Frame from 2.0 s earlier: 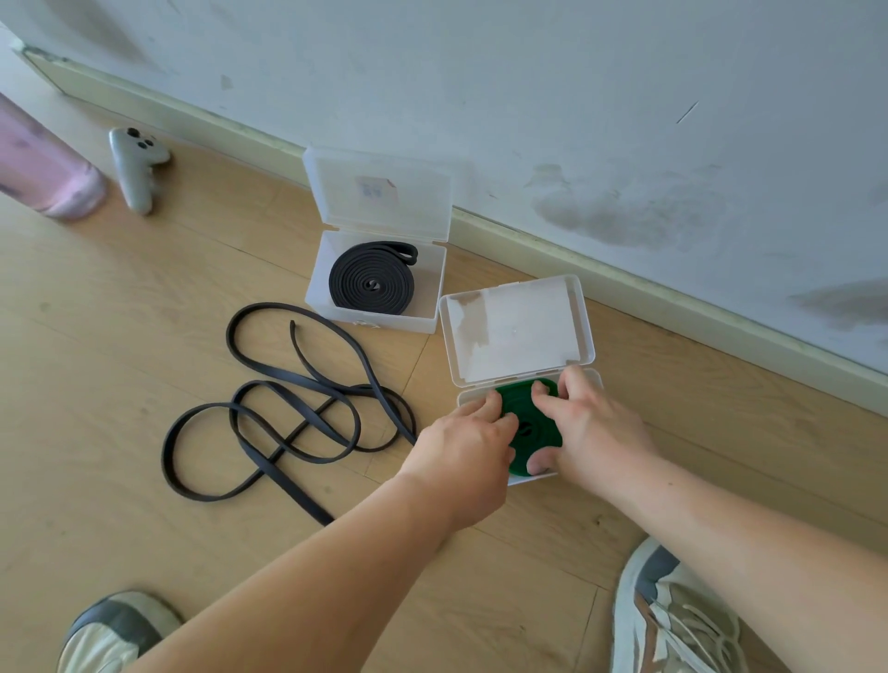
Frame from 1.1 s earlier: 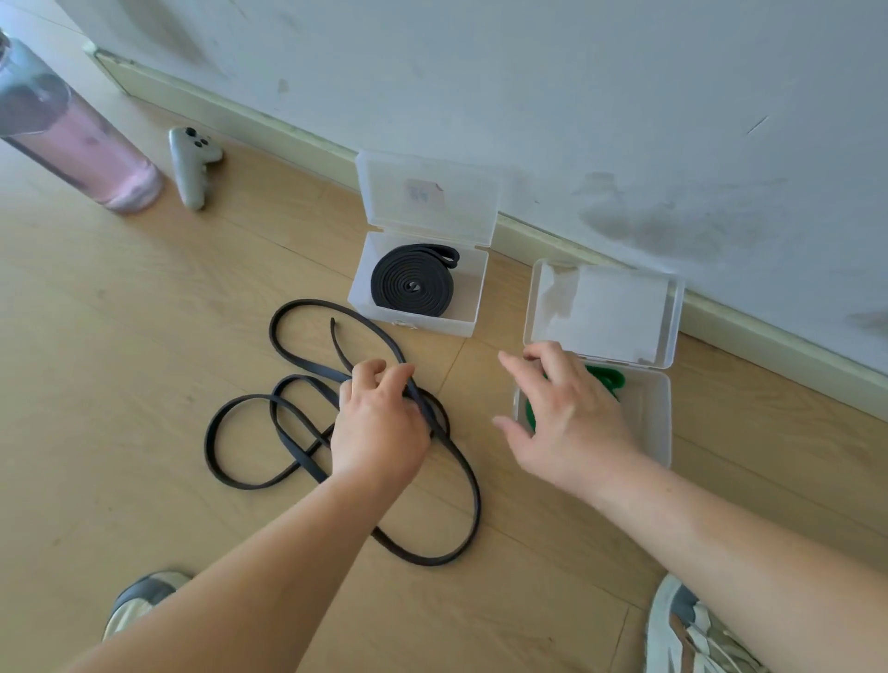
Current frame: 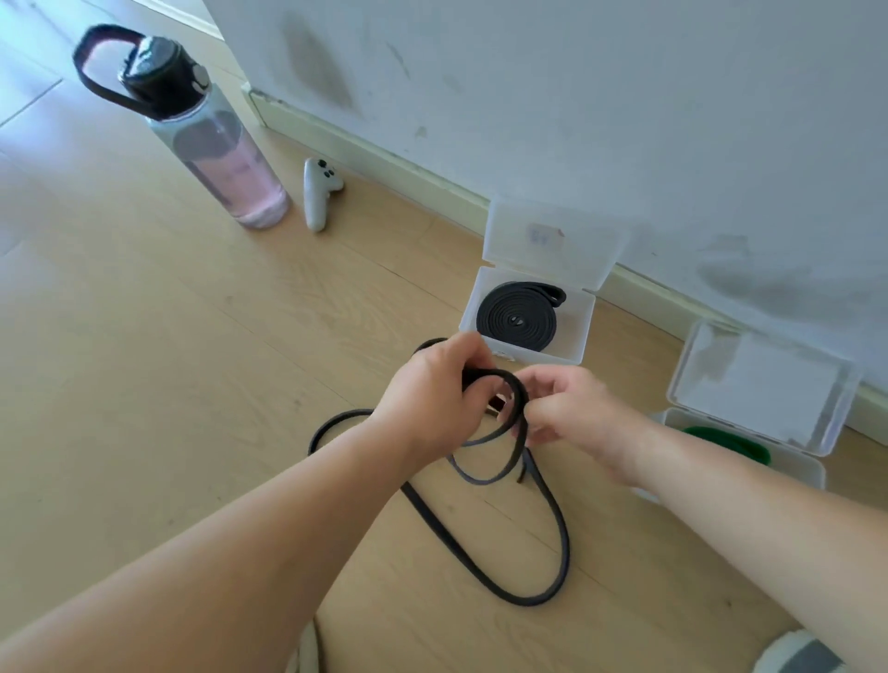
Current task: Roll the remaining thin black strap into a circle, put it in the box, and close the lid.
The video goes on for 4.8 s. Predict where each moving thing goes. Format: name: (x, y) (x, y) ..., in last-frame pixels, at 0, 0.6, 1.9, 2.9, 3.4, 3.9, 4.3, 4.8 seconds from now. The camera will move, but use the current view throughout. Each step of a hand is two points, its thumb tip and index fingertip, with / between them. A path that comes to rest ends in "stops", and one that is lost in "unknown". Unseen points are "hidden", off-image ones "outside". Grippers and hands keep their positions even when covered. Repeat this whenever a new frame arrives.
thin black strap: (479, 451) outside hidden hidden hidden hidden hidden hidden
left hand: (491, 377)/(484, 374) (436, 401)/(458, 130) outside unknown
right hand: (531, 422)/(499, 402) (594, 136)/(551, 109) unknown

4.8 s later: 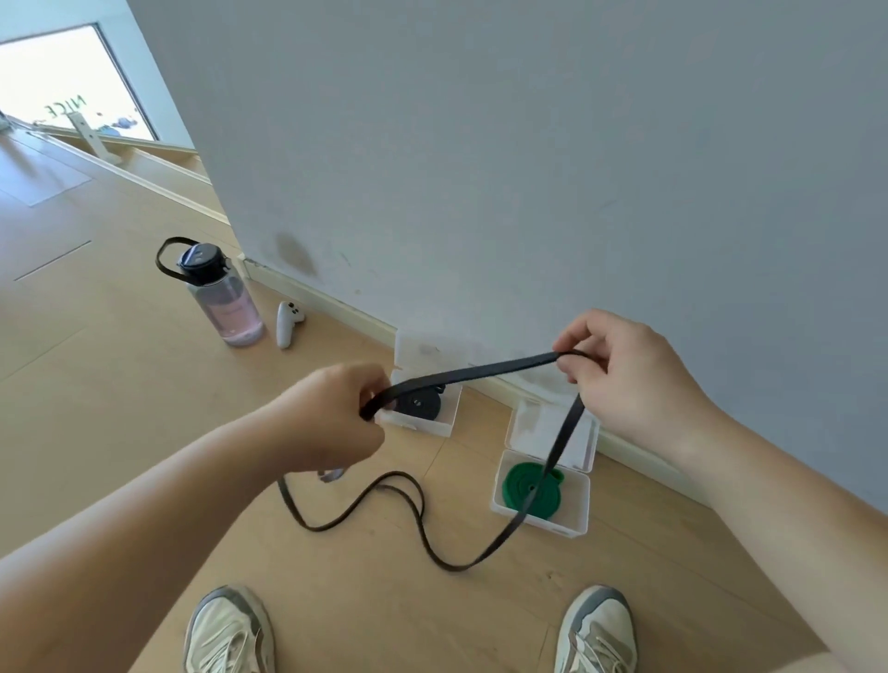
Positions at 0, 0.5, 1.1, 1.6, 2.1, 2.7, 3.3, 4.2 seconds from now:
thin black strap: (458, 375) (461, 471) (472, 405) (439, 485) (475, 354) (445, 491) (487, 475) (481, 459)
left hand: (366, 426)/(392, 415) (441, 381)/(463, 334) (383, 390)/(412, 368) (448, 392)/(470, 358) (389, 371)/(402, 344) (430, 427)/(461, 403) (460, 390)/(478, 346) (460, 376)/(462, 332)
right hand: (565, 362)/(557, 360) (476, 373)/(488, 352) (586, 384)/(579, 385) (481, 382)/(489, 362) (590, 371)/(578, 361) (507, 358)/(489, 349) (523, 399)/(535, 369) (535, 390)/(542, 364)

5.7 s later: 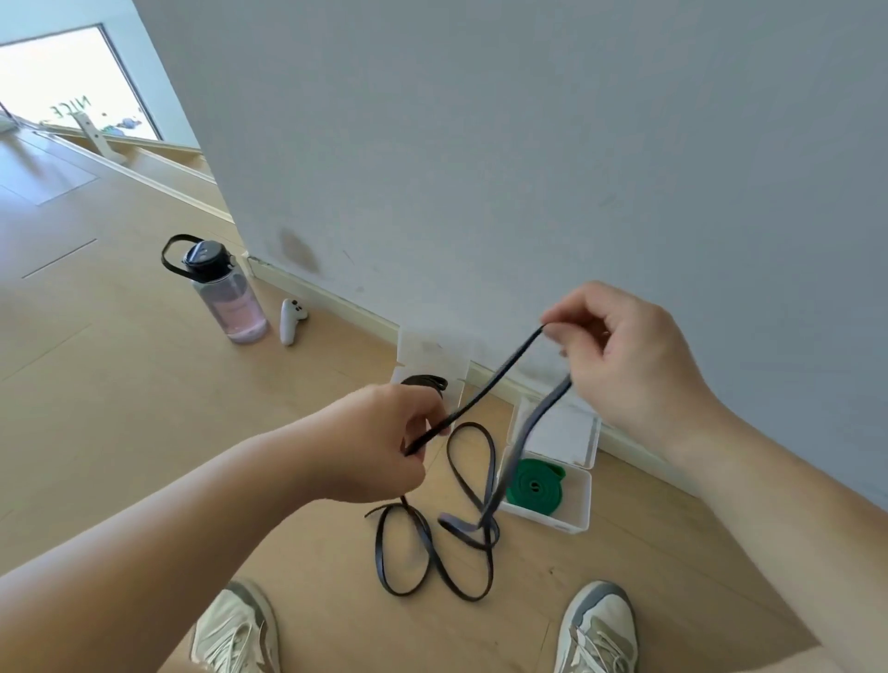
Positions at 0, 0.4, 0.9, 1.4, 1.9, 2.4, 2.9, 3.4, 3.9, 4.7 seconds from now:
thin black strap: (479, 500) (479, 471) (452, 462) (463, 488) (469, 508) (462, 502) (457, 497) (459, 499) (465, 500) (445, 471)
left hand: (418, 449)/(453, 434) (429, 385)/(451, 348) (442, 385)/(452, 354) (445, 351)/(456, 339) (462, 371)/(479, 351) (467, 364)/(492, 334) (448, 333)/(470, 330) (483, 358)/(446, 360) (474, 369)/(475, 348) (477, 345)/(446, 350)
right hand: (551, 328)/(538, 327) (585, 362)/(576, 357) (505, 366)/(491, 353) (481, 373)/(487, 358) (497, 359)/(490, 358) (495, 362)/(488, 360) (484, 364)/(473, 351) (493, 362)/(476, 364) (491, 365)/(486, 352) (489, 351)/(485, 342)

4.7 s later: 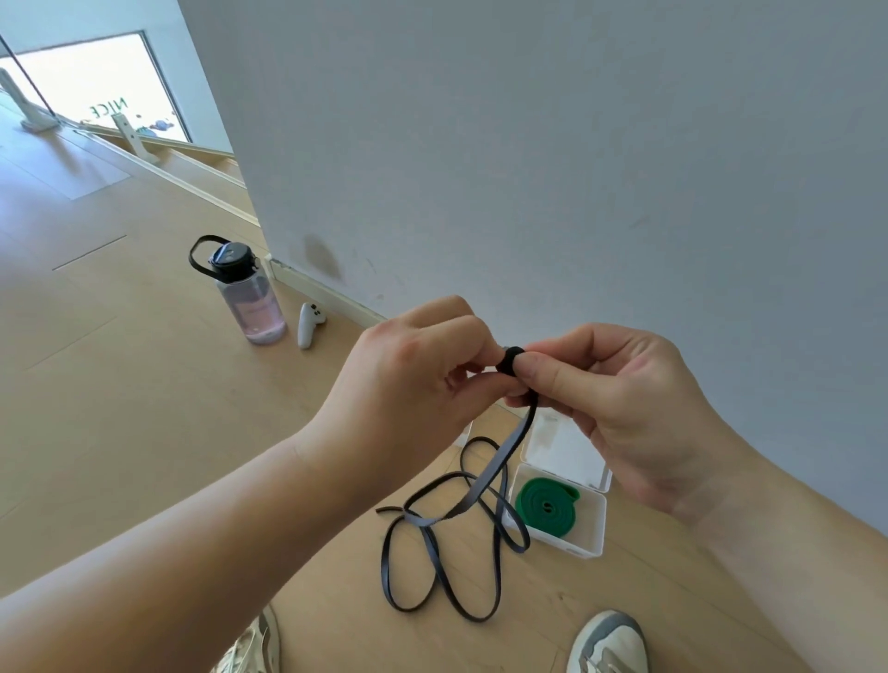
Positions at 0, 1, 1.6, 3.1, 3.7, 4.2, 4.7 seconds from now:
thin black strap: (475, 493) (486, 492) (506, 479) (498, 437) (510, 433) (522, 427) (545, 422)
left hand: (512, 364)/(479, 368) (505, 357)/(505, 331) (530, 378)/(499, 363) (519, 352)/(504, 316) (526, 360)/(501, 312) (535, 388)/(500, 334) (513, 389)/(516, 343)
right hand: (527, 371)/(521, 361) (542, 368)/(542, 357) (535, 360)/(540, 350) (546, 353)/(543, 313) (542, 366)/(542, 326) (551, 371)/(545, 341) (536, 384)/(536, 358)

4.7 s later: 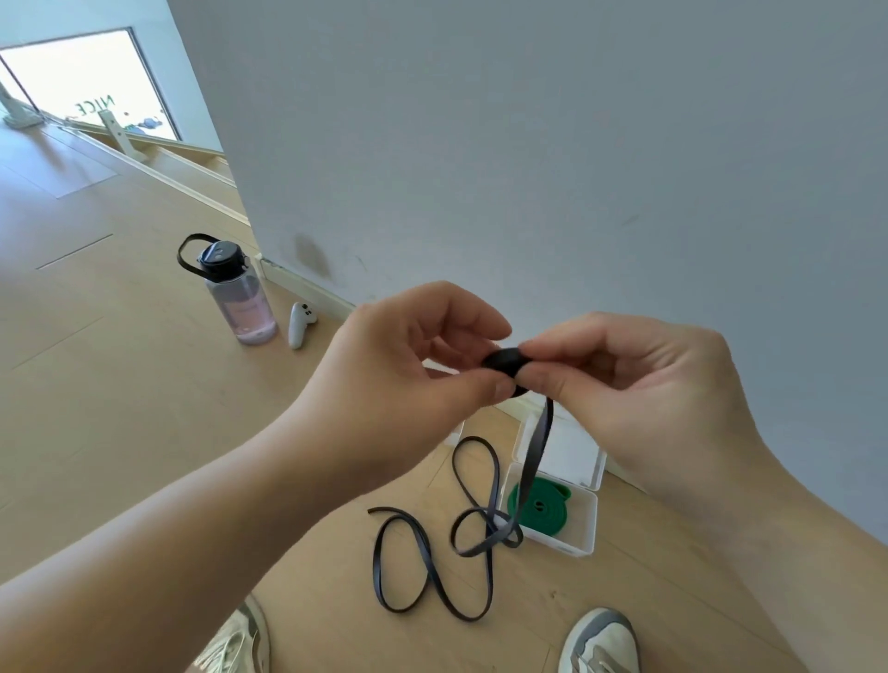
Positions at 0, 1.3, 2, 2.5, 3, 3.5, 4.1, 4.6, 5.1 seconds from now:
thin black strap: (534, 416) (518, 359) (514, 353) (514, 359) (511, 388) (516, 370) (514, 375) (503, 363) (503, 344)
left hand: (503, 385)/(506, 338) (487, 357)/(487, 331) (482, 357)/(479, 341) (481, 365)/(496, 322) (490, 384)/(505, 340) (490, 366)/(491, 326) (490, 371)/(501, 345) (481, 358)/(471, 343) (477, 345)/(471, 330)
right hand: (525, 379)/(526, 353) (537, 359)/(548, 325) (524, 358)/(545, 330) (531, 354)/(545, 332) (525, 364)/(497, 351) (539, 351)/(514, 333) (533, 359)/(516, 350) (526, 355)/(526, 340) (526, 343)/(539, 315)

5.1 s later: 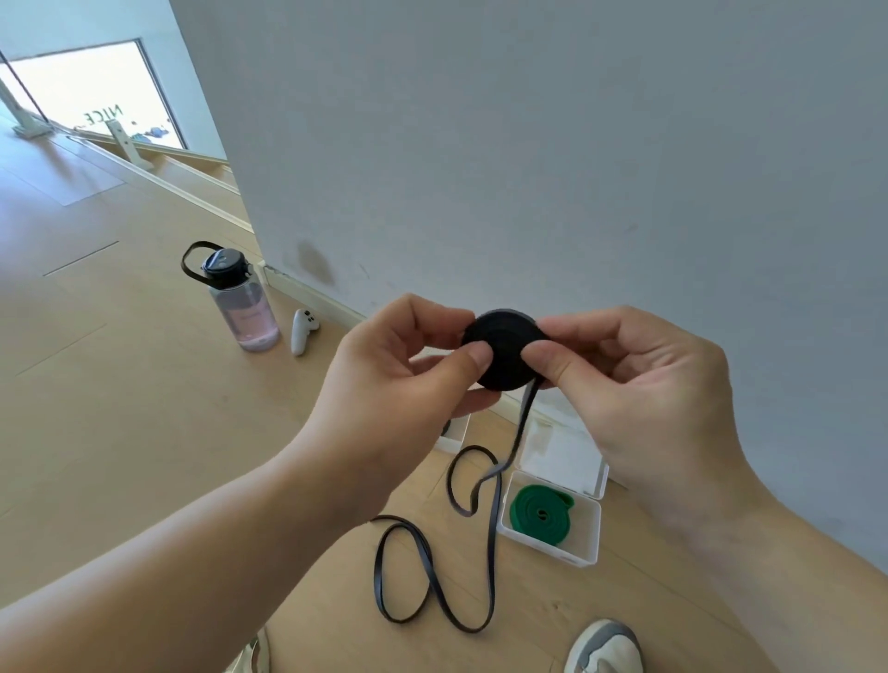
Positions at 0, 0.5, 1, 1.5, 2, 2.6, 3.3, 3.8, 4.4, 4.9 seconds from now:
thin black strap: (504, 354) (503, 348) (505, 387) (513, 387) (505, 386) (518, 384) (523, 401) (527, 386) (519, 391) (515, 384)
left hand: (478, 355)/(472, 339) (466, 352)/(476, 327) (477, 374)/(501, 345) (487, 383)/(503, 353) (481, 384)/(501, 342) (490, 382)/(507, 344) (506, 395)/(518, 367) (499, 384)/(501, 350) (494, 383)/(518, 346) (494, 370)/(499, 338)
right hand: (526, 353)/(540, 325) (529, 357)/(538, 315) (523, 371)/(518, 355) (538, 375)/(527, 370) (531, 371)/(519, 366) (544, 369)/(520, 355) (542, 379)/(521, 370) (548, 370)/(533, 361) (540, 377)/(531, 366) (542, 365)/(537, 355)

